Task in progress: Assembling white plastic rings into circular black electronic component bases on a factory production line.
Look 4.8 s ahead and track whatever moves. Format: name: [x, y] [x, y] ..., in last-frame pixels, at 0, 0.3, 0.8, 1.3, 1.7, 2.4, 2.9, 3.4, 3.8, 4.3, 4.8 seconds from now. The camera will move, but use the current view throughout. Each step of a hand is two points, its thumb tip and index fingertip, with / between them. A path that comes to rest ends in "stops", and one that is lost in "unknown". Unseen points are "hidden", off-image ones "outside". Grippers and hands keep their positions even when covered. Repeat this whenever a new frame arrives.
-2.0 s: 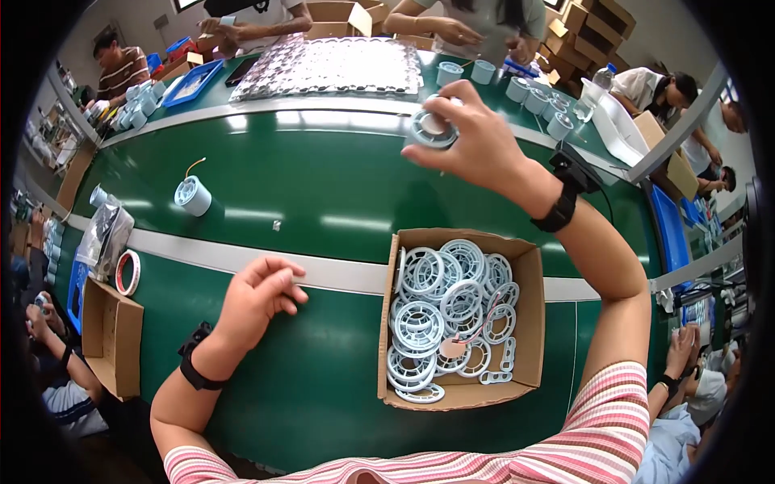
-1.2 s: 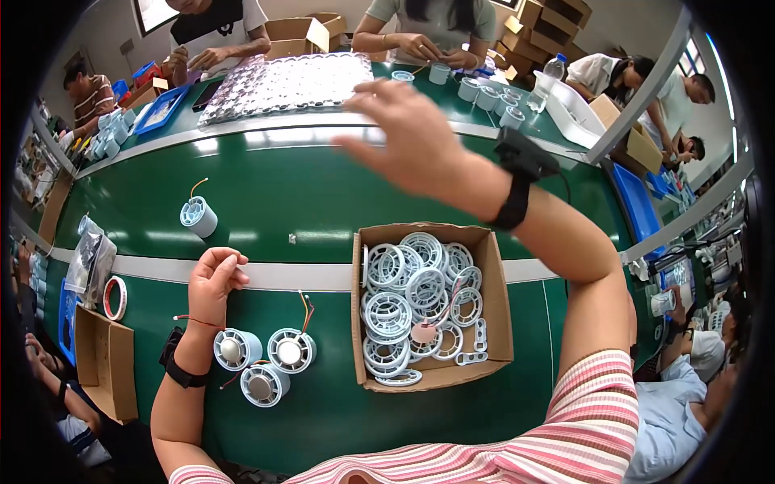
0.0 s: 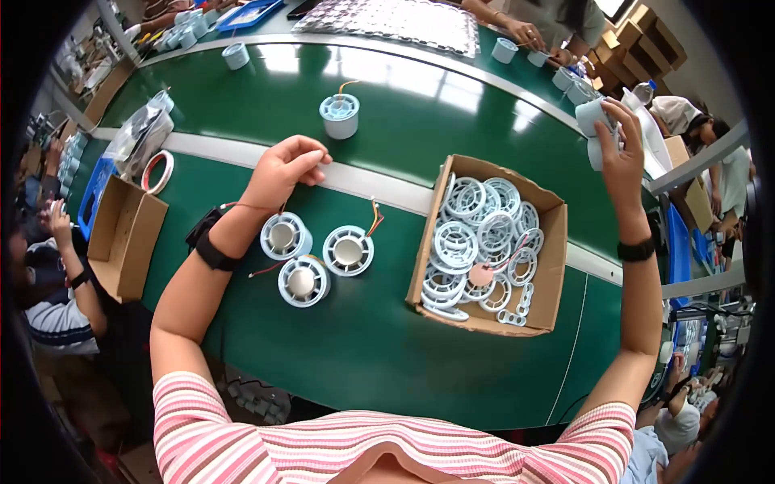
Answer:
light blue cylindrical housing with metal disc: [595, 117] [391, 351] [345, 327] [345, 327] [345, 327] [345, 327] [345, 327] [345, 327] [345, 327] [345, 327] [396, 352]
light blue cylindrical housing with metal disc: [601, 152] [432, 360] [367, 331] [392, 328] [414, 367] [420, 370] [426, 377] [425, 384] [426, 385] [438, 390] [589, 361]
pale spoked plastic ring: hidden hidden hidden [502, 238] [489, 374] [474, 372] [430, 390] [426, 389] [428, 387] [440, 392] [598, 361]
left hand: [317, 151]/[323, 153] [317, 145]/[324, 145] [255, 104]/[266, 98] [363, 332]/[410, 315] [394, 382]/[438, 351] [404, 382]/[436, 342] [403, 397]/[439, 349] [404, 400]/[443, 355] [411, 402]/[442, 360] [414, 402]/[438, 367] [370, 355]/[410, 328]
right hand: [596, 127]/[599, 105] [416, 367]/[383, 364] [367, 333]/[352, 320] [510, 211]/[505, 200] [514, 342]/[521, 326] [465, 385]/[472, 360] [422, 399]/[457, 357] [419, 403]/[443, 364] [418, 403]/[441, 365] [435, 393]/[448, 363] [510, 290]/[514, 272]

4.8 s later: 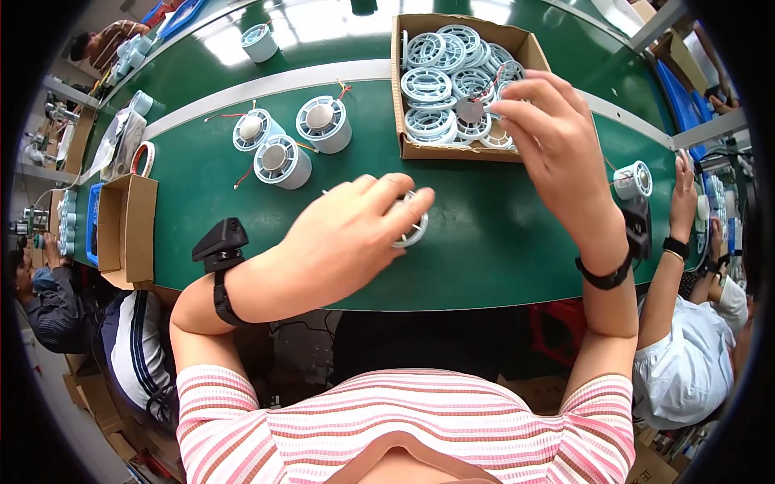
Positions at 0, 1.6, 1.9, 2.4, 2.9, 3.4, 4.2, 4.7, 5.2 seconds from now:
light blue cylindrical housing with metal disc: [323, 123] [323, 123] [323, 123] [323, 123] [323, 123] [334, 126] [413, 233] [417, 233] [431, 240]
light blue cylindrical housing with metal disc: [406, 221] [450, 238] [448, 239] [449, 238] [448, 240] [592, 188] [658, 210] hidden hidden
pale spoked plastic ring: hidden [448, 236] [447, 236] [450, 235] [449, 239] [602, 185] [662, 209] hidden hidden
pale spoked plastic ring: hidden hidden hidden hidden hidden hidden [461, 77] [479, 234] [489, 239]
left hand: [384, 244]/[415, 192] [437, 270]/[457, 209] [439, 272]/[461, 213] [443, 274]/[464, 215] [447, 245]/[463, 218] [340, 138]/[351, 103] [414, 260]/[437, 202] [418, 272]/[431, 207] [425, 278]/[446, 215]
right hand: [511, 121]/[506, 99] [446, 271]/[464, 193] [452, 271]/[455, 203] [451, 276]/[459, 208] [449, 276]/[453, 214] [580, 192]/[590, 156] [476, 102]/[478, 89] [481, 267]/[489, 224] [479, 264]/[495, 211]

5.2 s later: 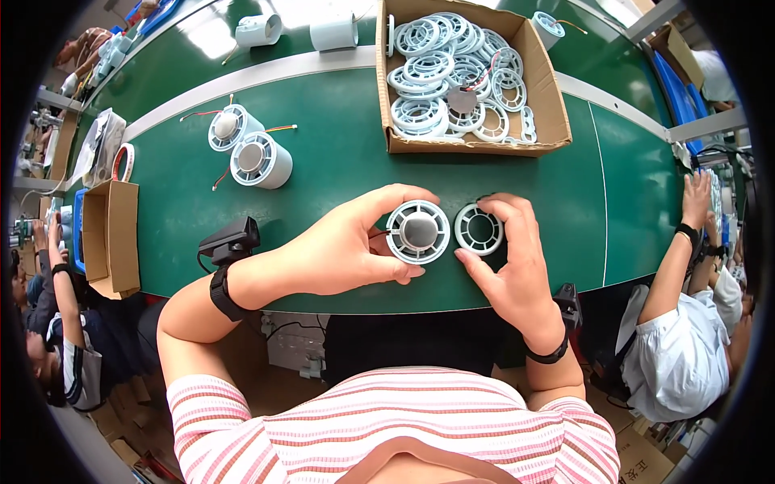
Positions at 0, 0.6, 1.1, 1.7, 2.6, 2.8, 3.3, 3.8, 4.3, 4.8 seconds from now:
light blue cylindrical housing with metal disc: [418, 231] [432, 233] [432, 235] [432, 240] [597, 178] [591, 173] [591, 173] hidden hidden hidden
light blue empty housing with wire: [334, 31] [334, 31] [334, 31] [334, 31] hidden hidden [346, 49] [352, 92] [373, 98] [347, 82]
light blue empty housing with wire: [258, 30] [258, 30] [258, 30] [258, 30] [258, 30] [384, 17] [327, 45] [297, 67] [284, 65] [284, 65]
pale spoked plastic ring: [478, 229] [430, 233] [433, 235] [434, 240] [604, 175] [597, 171] hidden hidden hidden hidden
left hand: [413, 271]/[433, 204] [419, 264]/[446, 201] [427, 272]/[451, 203] [425, 254]/[450, 209] [348, 46]/outside [377, 50]/[380, 13] [356, 68]/[331, 36] [320, 106]/[319, 61] [366, 110]/[378, 66] [334, 99]/[331, 63]
right hand: [468, 254]/[484, 200] [422, 274]/[438, 195] [425, 280]/[444, 212] [426, 281]/[443, 222] [546, 217]/[590, 186] [538, 219]/[582, 187] [497, 223]/[513, 175] [497, 220]/[508, 179] [502, 222]/[511, 185] [510, 207]/[525, 167]

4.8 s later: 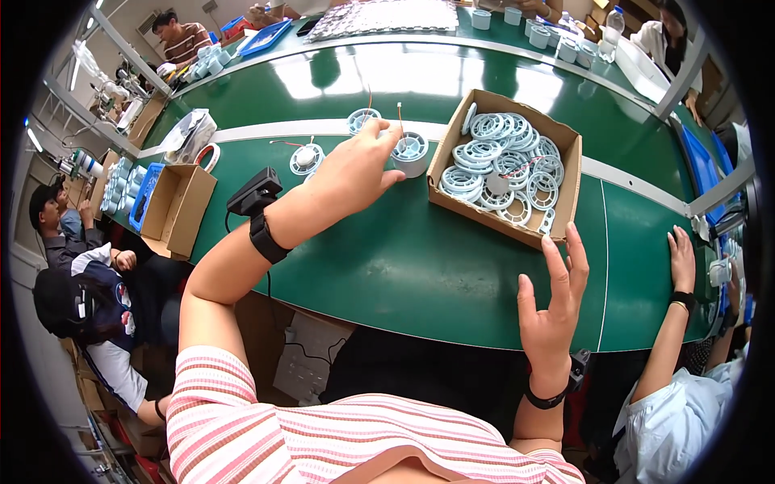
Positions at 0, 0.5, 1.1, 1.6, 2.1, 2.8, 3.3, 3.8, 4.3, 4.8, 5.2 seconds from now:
light blue cylindrical housing with metal disc: [329, 194] [328, 195] [415, 256] [417, 277] [441, 280] [444, 279] [442, 277] [441, 273] [458, 278] stops
pale spoked plastic ring: hidden hidden hidden [493, 267] [494, 275] [438, 272] [443, 277] [442, 275] [465, 279] stops
left hand: [400, 166]/[403, 136] [317, 216]/[339, 180] [410, 281]/[438, 239] [412, 317]/[441, 263] [424, 312]/[459, 268] [427, 309]/[468, 262] [441, 297]/[466, 271] [443, 284]/[468, 271] [438, 301]/[463, 260] [451, 311]/[486, 265] [464, 295]/[485, 274]
right hand: [525, 279]/[540, 243] [567, 231]/[565, 224] [494, 166]/[494, 153] [500, 299]/[507, 276] [486, 309]/[504, 259] [453, 315]/[460, 251] [450, 319]/[460, 266] [447, 317]/[455, 262] [454, 316]/[461, 272] [455, 315]/[487, 259] [455, 319]/[480, 263]

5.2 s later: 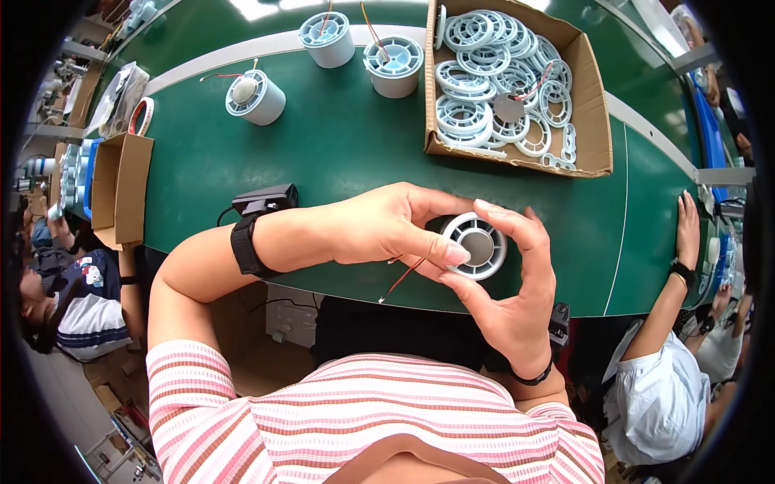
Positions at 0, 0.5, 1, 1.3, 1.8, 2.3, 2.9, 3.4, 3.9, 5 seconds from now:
light blue cylindrical housing with metal disc: [253, 97] [253, 97] [388, 200] [435, 220] [441, 219] [424, 210] [443, 229] [448, 233] [444, 235] [651, 218]
light blue cylindrical housing with metal disc: [471, 246] [557, 235] [657, 227] [657, 227] hidden hidden hidden hidden hidden hidden
pale spoked plastic ring: [473, 246] [567, 232] [663, 222] [663, 222] hidden hidden hidden hidden hidden hidden
pale spoked plastic ring: hidden hidden hidden hidden [496, 86] [478, 246] [473, 249] [401, 232] [421, 224] [665, 222]
left hand: [466, 253]/[484, 216] [331, 129]/[339, 76] [387, 218]/[404, 162] [439, 238]/[451, 177] [432, 250]/[461, 192] [425, 243]/[449, 177] [427, 263]/[463, 198] [427, 265]/[460, 198] [428, 260]/[462, 204] [402, 71]/[390, 60]
right hand: [452, 274]/[485, 213] [546, 242]/[563, 205] [547, 164]/[547, 146] [479, 95]/[484, 82] [497, 94]/[505, 81] [497, 258]/[514, 242] [474, 262]/[510, 202] [433, 262]/[467, 193] [429, 271]/[471, 230] [536, 240]/[572, 208]

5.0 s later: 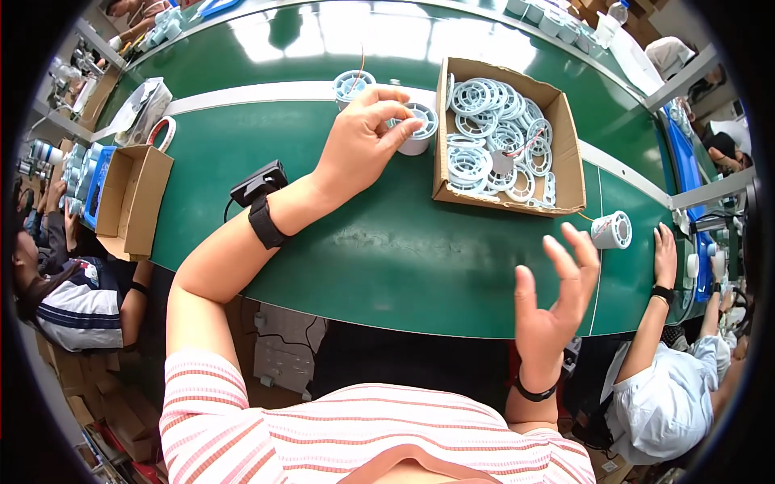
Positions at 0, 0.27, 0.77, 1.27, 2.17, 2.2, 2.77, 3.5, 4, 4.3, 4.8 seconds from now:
light blue empty housing with wire: [414, 127] [427, 205] [450, 273] [450, 286] [464, 284] [463, 283] [472, 279] [452, 271] [454, 278] stops
light blue empty housing with wire: [352, 88] [352, 88] [352, 88] [379, 120] [425, 259] [425, 258] [435, 248] [361, 183] stops
round metal disc with red wires: [501, 163] [501, 163] [501, 163] [501, 163] [501, 163] [501, 163] [505, 161] [530, 163] [447, 223] [459, 241] [483, 263]
left hand: [416, 126]/[406, 116] [422, 199]/[415, 191] [431, 245]/[423, 246] [381, 133]/[376, 113] [415, 227]/[410, 224] [413, 222]/[409, 215] [446, 300]/[480, 274] [438, 292]/[469, 243] [461, 259]/[466, 224] [461, 265]/[467, 234] [446, 262]/[464, 245]
right hand: [525, 269]/[554, 237] [433, 284]/[457, 236] [422, 278]/[450, 220] [431, 281]/[427, 255] [423, 292]/[434, 265] [424, 291]/[437, 263] [520, 173]/[521, 152] [544, 161]/[544, 138] [492, 258]/[491, 240] [488, 245]/[498, 220] [462, 287]/[482, 248]

